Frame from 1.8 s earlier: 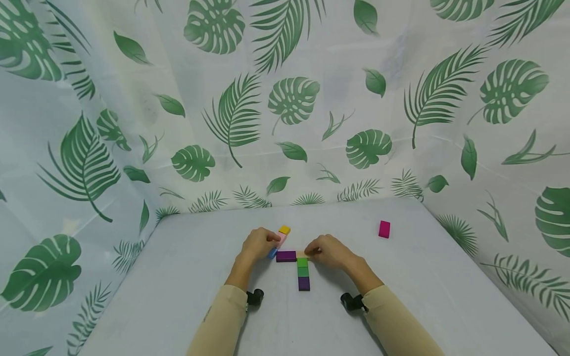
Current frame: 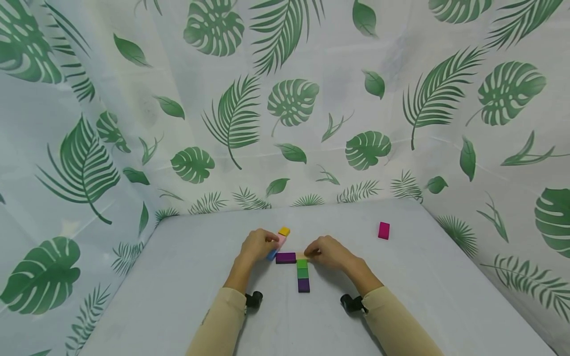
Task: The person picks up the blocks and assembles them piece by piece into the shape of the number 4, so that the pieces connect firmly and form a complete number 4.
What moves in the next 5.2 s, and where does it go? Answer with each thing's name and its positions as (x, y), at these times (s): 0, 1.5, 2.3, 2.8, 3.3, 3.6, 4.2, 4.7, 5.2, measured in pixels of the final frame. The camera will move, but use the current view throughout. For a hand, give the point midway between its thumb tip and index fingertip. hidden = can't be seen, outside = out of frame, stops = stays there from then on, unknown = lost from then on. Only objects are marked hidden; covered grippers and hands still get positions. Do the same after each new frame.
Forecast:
left hand: (288, 240) (296, 226) (298, 229) stops

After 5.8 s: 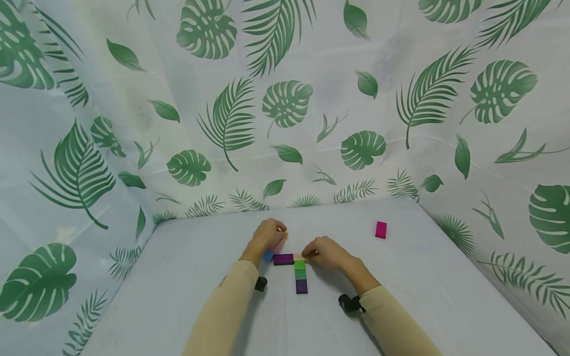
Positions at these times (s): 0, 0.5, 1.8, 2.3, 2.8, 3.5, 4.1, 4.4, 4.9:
left hand: (296, 231) (294, 225) (298, 256) stops
right hand: (315, 256) (315, 257) (315, 257) (315, 257) (315, 257) (333, 228) (365, 219) (381, 223) (389, 226)

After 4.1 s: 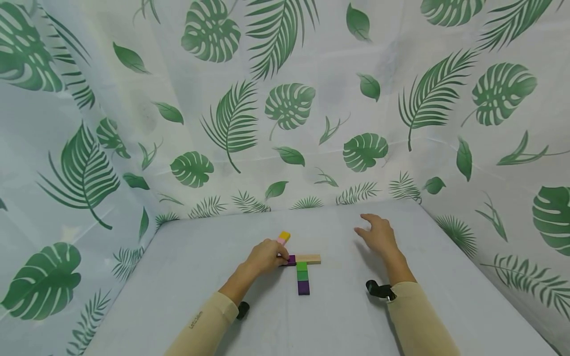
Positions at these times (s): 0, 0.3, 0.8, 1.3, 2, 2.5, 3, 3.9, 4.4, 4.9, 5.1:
magenta block: (382, 230) (381, 229) (380, 230) (367, 233) (326, 237) (311, 239) (305, 242) (302, 245) stops
right hand: (367, 221) (383, 224) (391, 228) (378, 231) (336, 235) (319, 236) (314, 239) (311, 242) stops

